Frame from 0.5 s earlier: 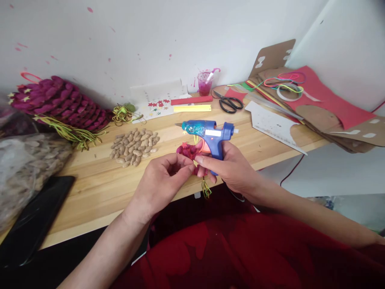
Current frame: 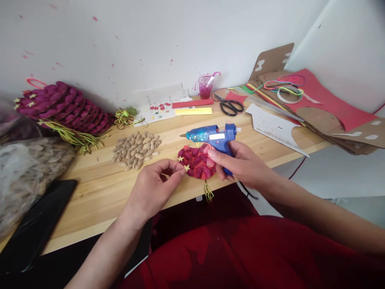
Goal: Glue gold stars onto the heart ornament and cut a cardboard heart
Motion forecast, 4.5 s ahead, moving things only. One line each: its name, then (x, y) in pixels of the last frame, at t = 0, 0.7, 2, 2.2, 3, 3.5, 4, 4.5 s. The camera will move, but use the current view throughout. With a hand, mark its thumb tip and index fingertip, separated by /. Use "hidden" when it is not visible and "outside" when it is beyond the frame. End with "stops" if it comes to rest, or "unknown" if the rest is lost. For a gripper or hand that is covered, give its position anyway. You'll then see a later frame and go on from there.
blue hot glue gun: (217, 139) (218, 144) (221, 145) (221, 145) (221, 147) (225, 149) (237, 134) (240, 133)
gold star: (186, 168) (194, 181) (195, 180) (195, 180) (197, 182) (197, 181) (194, 161) (199, 154)
left hand: (188, 169)/(184, 174) (189, 182)/(192, 183) (189, 182)/(191, 182) (188, 183)/(191, 183) (189, 184)/(194, 184) (191, 182)/(195, 183) (189, 162)/(191, 164) (195, 152)/(195, 157)
right hand: (208, 150)/(211, 160) (215, 154)/(237, 167) (218, 154)/(235, 162) (218, 154)/(234, 163) (219, 156)/(229, 164) (226, 160)/(239, 163) (235, 139)/(230, 151) (237, 137)/(232, 149)

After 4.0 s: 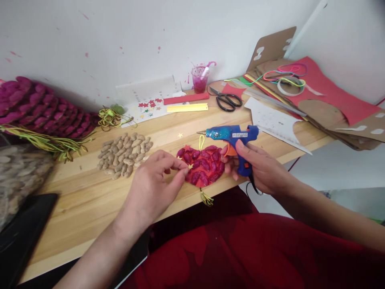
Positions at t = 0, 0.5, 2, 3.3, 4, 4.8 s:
blue hot glue gun: (237, 136) (240, 134) (241, 134) (230, 122) (233, 120) (214, 128)
gold star: (190, 166) (195, 156) (195, 154) (190, 156) stops
gold star: (180, 135) (180, 135) (180, 135) (180, 135) (180, 134) (185, 161)
left hand: (184, 169)/(187, 170) (191, 156)/(191, 161) (185, 165)/(197, 157) (170, 140)/(170, 143) (175, 134)/(176, 135) (183, 162)/(178, 164)
right hand: (234, 141)/(229, 154) (237, 139)/(231, 152) (236, 142)/(229, 151) (227, 126)/(220, 137) (230, 126)/(222, 138) (201, 152)/(206, 155)

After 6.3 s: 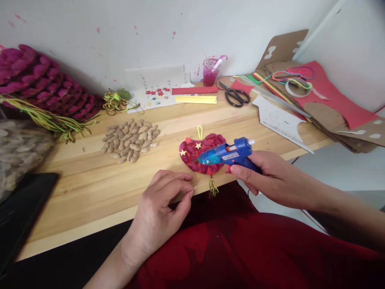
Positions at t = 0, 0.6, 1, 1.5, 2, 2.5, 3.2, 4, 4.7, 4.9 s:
blue hot glue gun: (230, 154) (227, 153) (226, 153) (226, 153) (225, 152) (235, 129) stops
gold star: hidden hidden hidden hidden hidden (191, 171) (193, 164) stops
left hand: (188, 193)/(193, 193) (190, 195)/(198, 195) (191, 194)/(198, 193) (190, 193)/(198, 194) (191, 193)/(197, 194) (187, 175)/(188, 177) (190, 166)/(187, 171) (184, 168)/(189, 164) (184, 169)/(194, 164) (182, 168)/(193, 166)
right hand: (230, 168)/(250, 180) (227, 166)/(244, 175) (226, 166)/(238, 174) (226, 166)/(242, 172) (226, 166)/(242, 172) (234, 135)/(231, 151) (234, 137)/(231, 151) (234, 136)/(229, 149) stops

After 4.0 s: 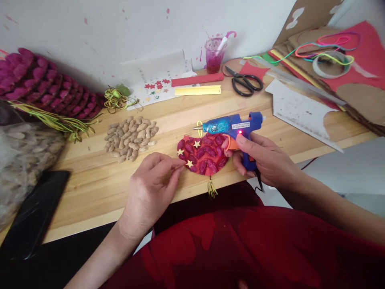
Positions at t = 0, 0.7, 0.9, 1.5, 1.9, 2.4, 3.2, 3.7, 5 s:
blue hot glue gun: (238, 126) (239, 126) (239, 126) (231, 136) (229, 138) (224, 143) (227, 142) stops
left hand: (180, 169)/(185, 165) (180, 170)/(191, 165) (177, 169)/(189, 167) (182, 169)/(190, 167) (183, 176)/(191, 169) (178, 167)/(185, 164) stops
right hand: (236, 135)/(230, 148) (236, 134)/(231, 147) (237, 135)/(231, 147) (228, 146)/(221, 156) (226, 150)/(217, 158) (221, 156)/(214, 166) (223, 154)/(219, 166) stops

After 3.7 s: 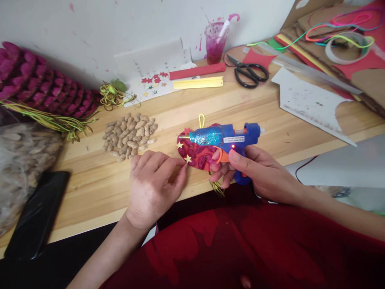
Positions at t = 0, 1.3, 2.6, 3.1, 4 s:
blue hot glue gun: (231, 139) (231, 139) (229, 140) (229, 141) (246, 127)
left hand: (183, 167)/(183, 166) (182, 166)/(185, 164) (184, 170)/(188, 162) (184, 170)/(188, 163) (125, 92)/(130, 95)
right hand: (227, 153)/(222, 165) (228, 153)/(224, 165) (226, 155)/(221, 168) (226, 155)/(221, 168) (241, 136)/(231, 151)

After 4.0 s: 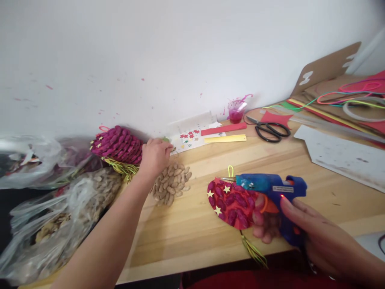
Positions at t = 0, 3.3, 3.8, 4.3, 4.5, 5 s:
blue hot glue gun: (278, 189) hidden hidden (303, 182) (296, 177) (291, 193)
gold star: hidden hidden hidden (174, 138) (180, 145) (202, 201)
left hand: (170, 148)/(172, 149) (174, 144)/(175, 145) (174, 143)/(174, 146) (175, 138)/(173, 140) (179, 146)/(178, 147) (196, 206)/(195, 203)

